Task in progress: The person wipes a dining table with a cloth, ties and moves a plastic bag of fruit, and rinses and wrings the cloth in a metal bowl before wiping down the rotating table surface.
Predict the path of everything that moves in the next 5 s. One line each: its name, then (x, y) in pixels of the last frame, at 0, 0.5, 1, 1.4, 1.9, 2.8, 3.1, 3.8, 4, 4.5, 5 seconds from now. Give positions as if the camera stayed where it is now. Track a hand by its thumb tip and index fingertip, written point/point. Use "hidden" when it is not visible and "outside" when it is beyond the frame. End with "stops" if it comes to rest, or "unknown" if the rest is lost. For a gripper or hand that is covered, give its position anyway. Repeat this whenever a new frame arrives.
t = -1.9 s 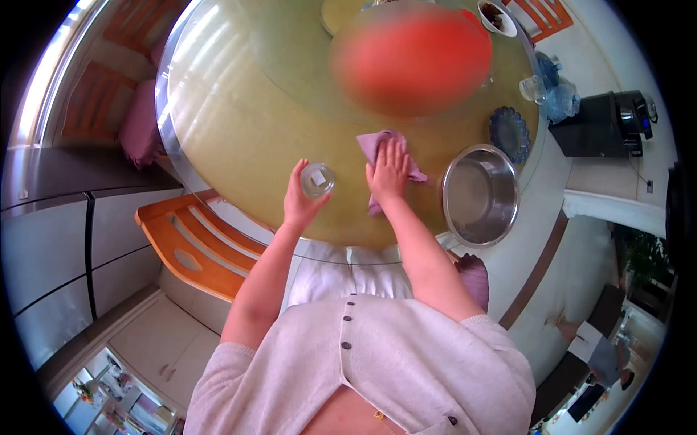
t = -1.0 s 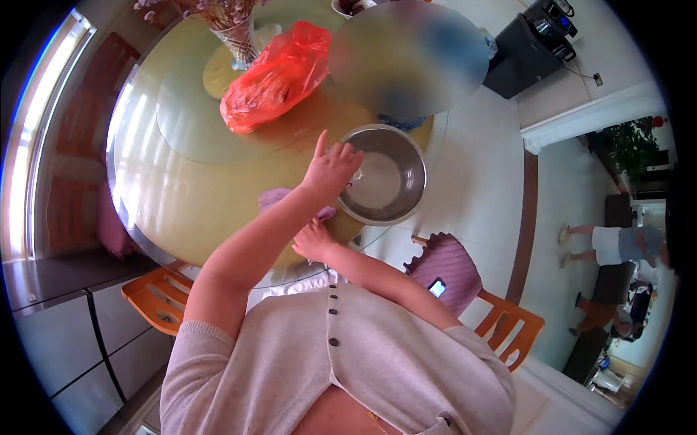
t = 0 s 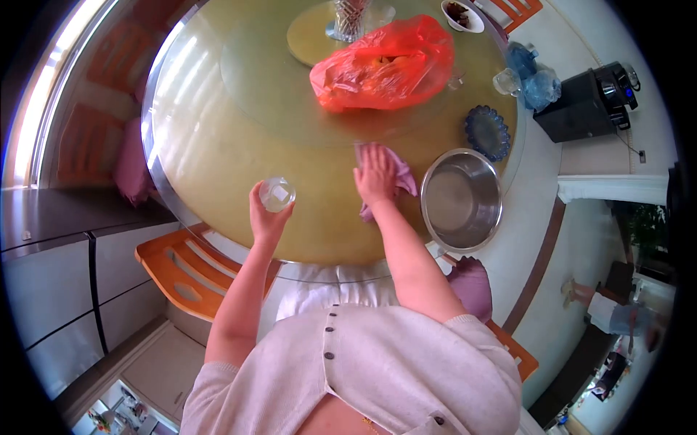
pink cleaning cloth: (387, 174) (392, 189) (360, 202) (358, 211) stops
small clear drinking glass: (277, 195) (272, 208) (283, 210) stops
red plastic bag of fruit: (383, 66) (383, 66) (383, 66) (383, 66) (376, 72) (387, 72) (388, 81) (379, 83) (381, 93) (384, 88) (374, 86)
left hand: (289, 204)/(262, 183) (283, 218)/(260, 196) (288, 212)/(254, 177) (377, 126)/(365, 93) (398, 91)/(391, 73) (421, 32)/(413, 25) (418, 39)/(404, 30) (393, 53)/(401, 55) (393, 71)/(389, 62) (391, 60)/(383, 50) (387, 55)/(387, 51)
right hand: (358, 169)/(367, 146) (365, 188)/(376, 164) (332, 222)/(336, 193) (397, 134)/(397, 131) (417, 96)/(433, 88) (424, 103)/(422, 90) (447, 90)/(450, 90) (399, 32)/(397, 32) (384, 53)/(381, 52) (396, 54)/(384, 53) (405, 55)/(395, 46)

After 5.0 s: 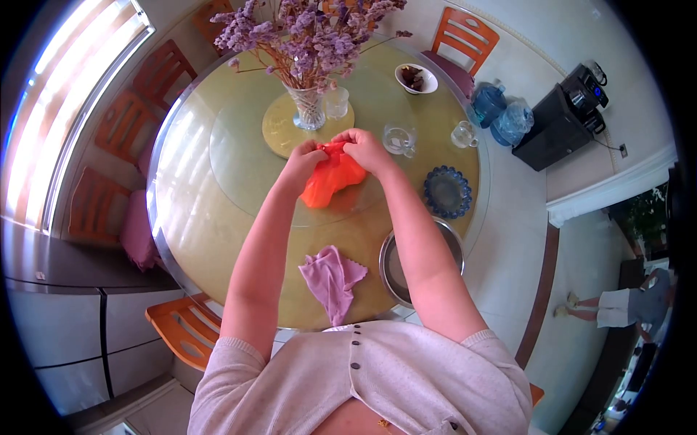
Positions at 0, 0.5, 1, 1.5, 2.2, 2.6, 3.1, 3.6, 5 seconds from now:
red plastic bag of fruit: (331, 174) (331, 176) (332, 168) (334, 170) (336, 176) (314, 239) (233, 333) (286, 364) (486, 361)
left hand: (326, 154)/(326, 151) (323, 148)/(327, 148) (292, 163)/(286, 170) (305, 155)/(303, 161) (316, 183)/(307, 168) (307, 233)/(312, 200) (206, 331)/(190, 315) (262, 366)/(263, 359) (480, 372)/(497, 367)
right hand: (344, 149)/(336, 141) (340, 149)/(338, 141) (385, 154)/(389, 156) (356, 175)/(368, 145) (344, 159)/(343, 152) (316, 224)/(309, 216) (197, 335)/(180, 327) (289, 388)/(266, 376) (495, 375)/(497, 372)

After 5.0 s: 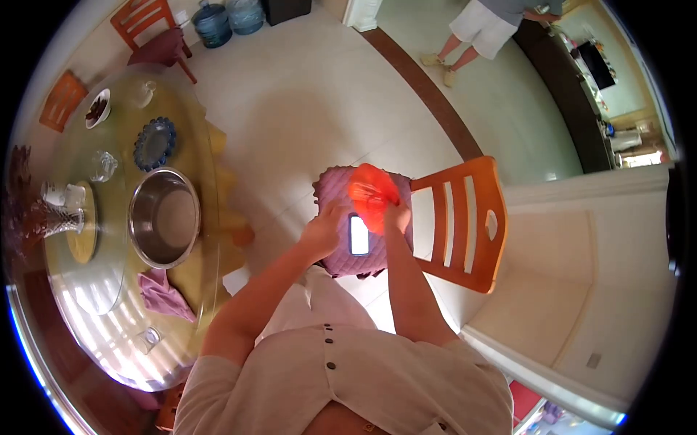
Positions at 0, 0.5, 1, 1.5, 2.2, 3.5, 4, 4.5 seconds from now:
pink cleaning cloth: (163, 295) (163, 295) (163, 295) (163, 295) (162, 285) (162, 273) (109, 274) (103, 223)
red plastic bag of fruit: (372, 196) (386, 224) (380, 216) stops
left hand: (334, 229)/(347, 203) (325, 258)/(344, 238) (335, 280)/(348, 258) (247, 289)/(249, 288) (175, 319)/(166, 301) (144, 341)/(127, 340) (111, 302)/(116, 302) (111, 303)/(114, 304)
right hand: (391, 201)/(394, 195) (397, 225)/(406, 225) (345, 280)/(358, 260) (294, 273)/(290, 265) (166, 303)/(155, 284) (151, 279)/(146, 270) (109, 297)/(102, 283) (92, 237)/(90, 215)

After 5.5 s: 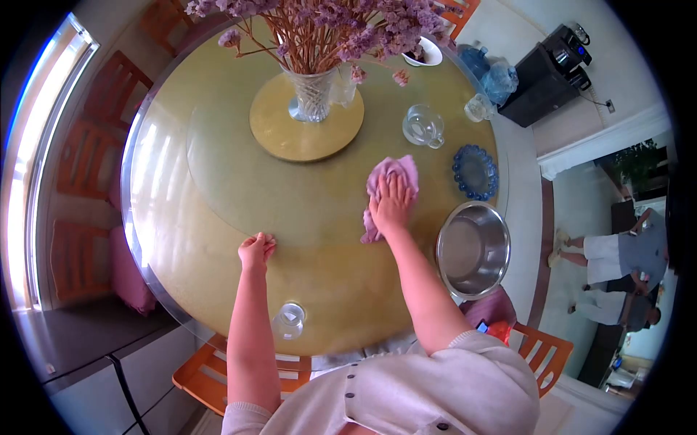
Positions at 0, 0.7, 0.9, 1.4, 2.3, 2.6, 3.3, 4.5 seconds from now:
pink cleaning cloth: (390, 192) (283, 207) (369, 192) (307, 218) (330, 230) (346, 227) (278, 221) (314, 256)
right hand: (369, 199)/(379, 175) (275, 229)/(268, 209) (360, 199)/(360, 176) (295, 231)/(293, 207) (314, 245)/(309, 234) (340, 242)/(335, 228) (271, 241)/(259, 222) (295, 277)/(290, 250)

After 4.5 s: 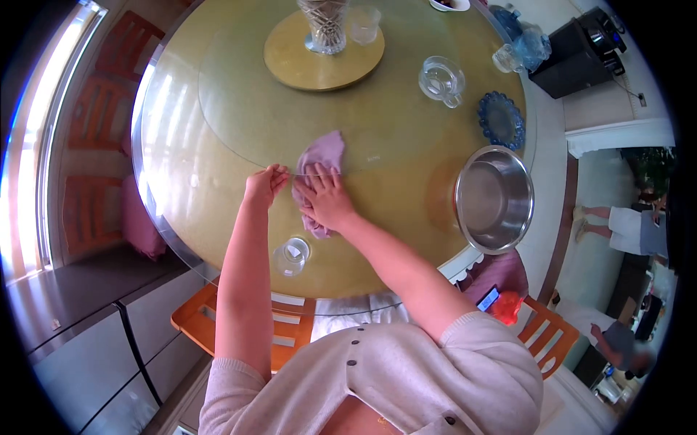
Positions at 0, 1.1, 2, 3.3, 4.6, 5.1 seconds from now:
pink cleaning cloth: (320, 182) (412, 238) (418, 210) (389, 88) (418, 189) (392, 248)
left hand: (270, 165)/(279, 166) (280, 167)/(285, 166) (294, 169)/(300, 168) (298, 176)/(303, 172) (284, 169)/(284, 166) (305, 184)/(304, 180)
right hand: (301, 208)/(298, 179) (394, 260)/(403, 230) (397, 220)/(411, 192) (368, 80)/(379, 63) (402, 182)/(418, 160) (382, 268)/(378, 251)

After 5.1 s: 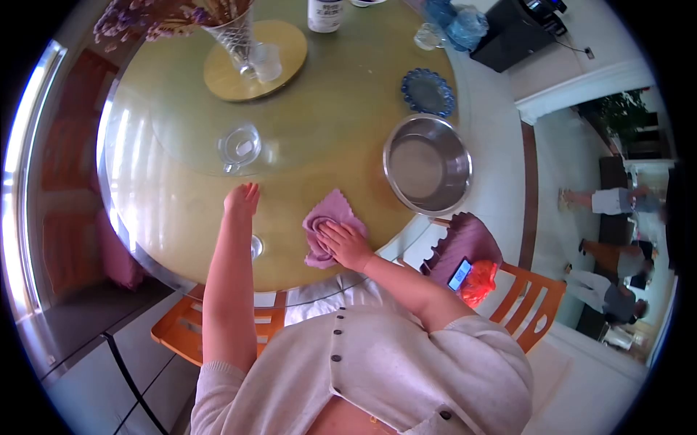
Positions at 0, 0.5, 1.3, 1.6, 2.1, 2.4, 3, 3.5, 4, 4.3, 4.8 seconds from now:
pink cleaning cloth: (332, 228) (417, 171) (407, 155) (412, 157) (419, 165) (419, 156) (420, 155) (428, 157) (437, 171) (433, 164) (420, 158)
left hand: (245, 186)/(245, 183) (410, 178)/(409, 175) (405, 175)/(395, 155) (411, 151)/(415, 156) (410, 150)/(417, 150) (404, 149)/(416, 154) (419, 151)/(423, 159) (430, 152)/(428, 160) (427, 155)/(423, 162) (428, 157)/(416, 153) (389, 133)/(404, 137)
right hand: (328, 249)/(320, 234) (426, 159)/(417, 149) (413, 171)/(406, 151) (410, 159)/(408, 153) (422, 150)/(417, 147) (422, 149)/(418, 141) (426, 143)/(419, 146) (432, 145)/(424, 152) (443, 150)/(438, 157) (449, 169)/(449, 164) (442, 146)/(440, 142)

